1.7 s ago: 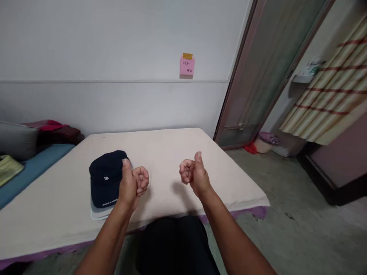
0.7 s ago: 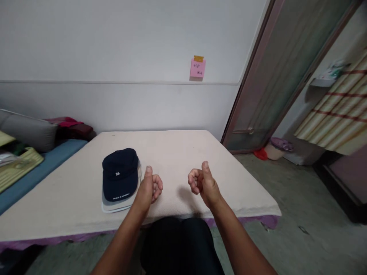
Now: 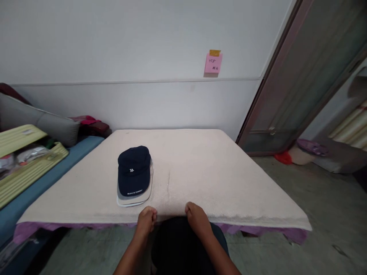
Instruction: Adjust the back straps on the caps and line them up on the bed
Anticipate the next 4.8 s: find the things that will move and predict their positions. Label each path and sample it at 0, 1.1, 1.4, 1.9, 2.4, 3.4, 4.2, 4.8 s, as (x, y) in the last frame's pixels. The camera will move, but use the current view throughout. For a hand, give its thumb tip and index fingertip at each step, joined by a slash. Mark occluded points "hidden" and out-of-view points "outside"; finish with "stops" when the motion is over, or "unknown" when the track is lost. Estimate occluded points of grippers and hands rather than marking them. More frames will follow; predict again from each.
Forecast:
navy baseball cap: (134, 170) (131, 170) (132, 168) (139, 158) (192, 157) (204, 177) (201, 179) (204, 182)
left hand: (155, 211)/(155, 212) (125, 197)/(125, 197) (125, 191)/(125, 191) (142, 175)/(139, 176) (191, 181)/(190, 177) (185, 169)/(187, 167) (188, 175)/(190, 172) (192, 169)/(194, 171)
right hand: (189, 210)/(187, 213) (193, 200)/(192, 201) (192, 201)/(192, 201) (193, 200)/(192, 200) (201, 188)/(197, 193) (211, 188)/(208, 183) (206, 175)/(204, 174) (220, 163)/(217, 163)

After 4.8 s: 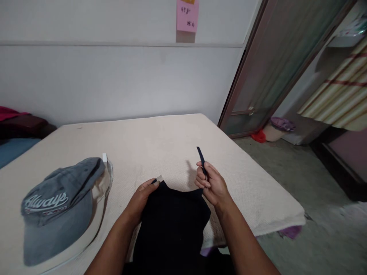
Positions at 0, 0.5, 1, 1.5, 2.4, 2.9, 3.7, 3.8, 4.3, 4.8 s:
navy baseball cap: (171, 229) (168, 230) (169, 233) (170, 233) (171, 235) (172, 237) (172, 238) (172, 238) (173, 239) (171, 236)
left hand: (160, 182)/(164, 183) (159, 186)/(164, 186) (162, 186)/(164, 189) (160, 184)/(163, 186) (164, 187)/(166, 189) (166, 190)/(167, 192) (166, 191)/(168, 191) (166, 192)/(168, 192) (167, 192)/(169, 193) (165, 190)/(170, 187)
right hand: (202, 164)/(197, 165) (174, 185)/(174, 190) (176, 187)/(174, 189) (175, 184)/(179, 189) (173, 184)/(174, 188) (172, 186)/(174, 191) (170, 184)/(174, 189) (170, 185)/(173, 190) (169, 186)/(172, 191) (175, 184)/(176, 187)

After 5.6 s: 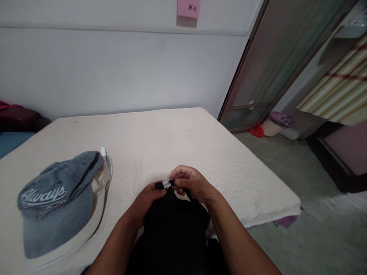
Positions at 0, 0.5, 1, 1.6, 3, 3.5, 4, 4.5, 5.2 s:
navy baseball cap: (175, 231) (175, 233) (175, 233) (174, 232) (176, 235) (176, 237) (178, 237) (164, 209) (160, 187)
left hand: (168, 190)/(174, 185) (171, 192)/(176, 190) (171, 191)/(175, 192) (168, 190)/(171, 191) (169, 190)/(171, 197) (169, 192)/(170, 200) (175, 195)/(175, 204) unknown
right hand: (174, 182)/(173, 178) (175, 184)/(174, 180) (173, 184)/(172, 182) (175, 183)/(178, 185) (172, 186)/(174, 188) (172, 191)/(171, 190) (172, 192)/(173, 192) (181, 181)/(176, 179) (193, 194)/(188, 189)

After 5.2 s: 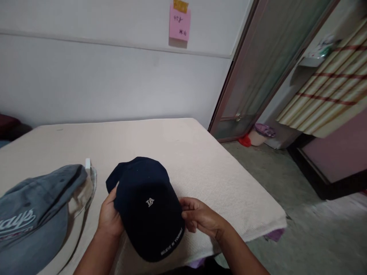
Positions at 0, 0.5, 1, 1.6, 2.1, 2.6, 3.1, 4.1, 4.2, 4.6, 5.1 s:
navy baseball cap: (147, 205) (161, 183) (184, 159) (200, 141) stops
gray 'Always' baseball cap: (32, 220) (32, 220) (32, 220) (32, 220) (33, 212) (35, 205) (120, 193) (147, 223) (151, 223) (147, 235) (148, 242)
left hand: (124, 187)/(129, 180) (129, 182)/(136, 175) (141, 188)/(144, 186) (131, 193)/(130, 191) (109, 219)/(103, 218) (94, 232)/(97, 230) (87, 190)/(103, 187) (127, 205)/(133, 200) (126, 208)/(129, 198) (116, 202)/(125, 205) (130, 201)/(140, 202)
right hand: (182, 212)/(176, 206) (189, 186)/(186, 182) unknown

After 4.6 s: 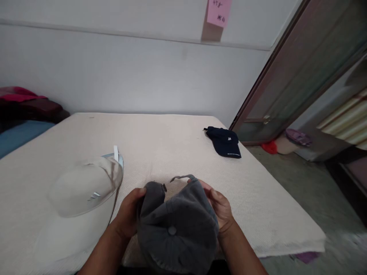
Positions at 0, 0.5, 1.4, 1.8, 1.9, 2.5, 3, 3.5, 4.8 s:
gray 'Always' baseball cap: (177, 226) (176, 233) (178, 233) (179, 238) (179, 238) (178, 241) (177, 242) stops
left hand: (150, 189)/(157, 194) (161, 191)/(170, 193) (167, 186)/(164, 187) (174, 192)/(170, 190) (173, 193)/(172, 189) (176, 192)/(173, 193) (172, 188)/(171, 189) (172, 191)/(173, 194) (174, 191)/(171, 193)
right hand: (207, 192)/(191, 182) (191, 200)/(184, 187) (210, 171)/(207, 172) (177, 190)/(177, 191) (178, 189)/(178, 190) (176, 188)/(179, 190) (180, 188)/(176, 197) (178, 190)/(175, 203) (176, 191)/(178, 200)

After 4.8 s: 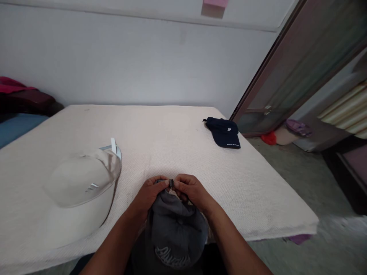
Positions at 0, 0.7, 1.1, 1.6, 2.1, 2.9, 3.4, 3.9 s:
gray 'Always' baseball cap: (175, 231) (176, 232) (178, 233) (177, 233) (179, 233) (181, 234) stops
left hand: (172, 181)/(169, 183) (174, 184)/(172, 187) (174, 184)/(174, 190) (172, 187)/(170, 185) (175, 186)/(171, 186) (177, 188)/(174, 187) stops
right hand: (174, 181)/(177, 190) (174, 185)/(172, 183) (178, 183)/(179, 182) (179, 181)/(180, 178) (178, 187)/(178, 184) stops

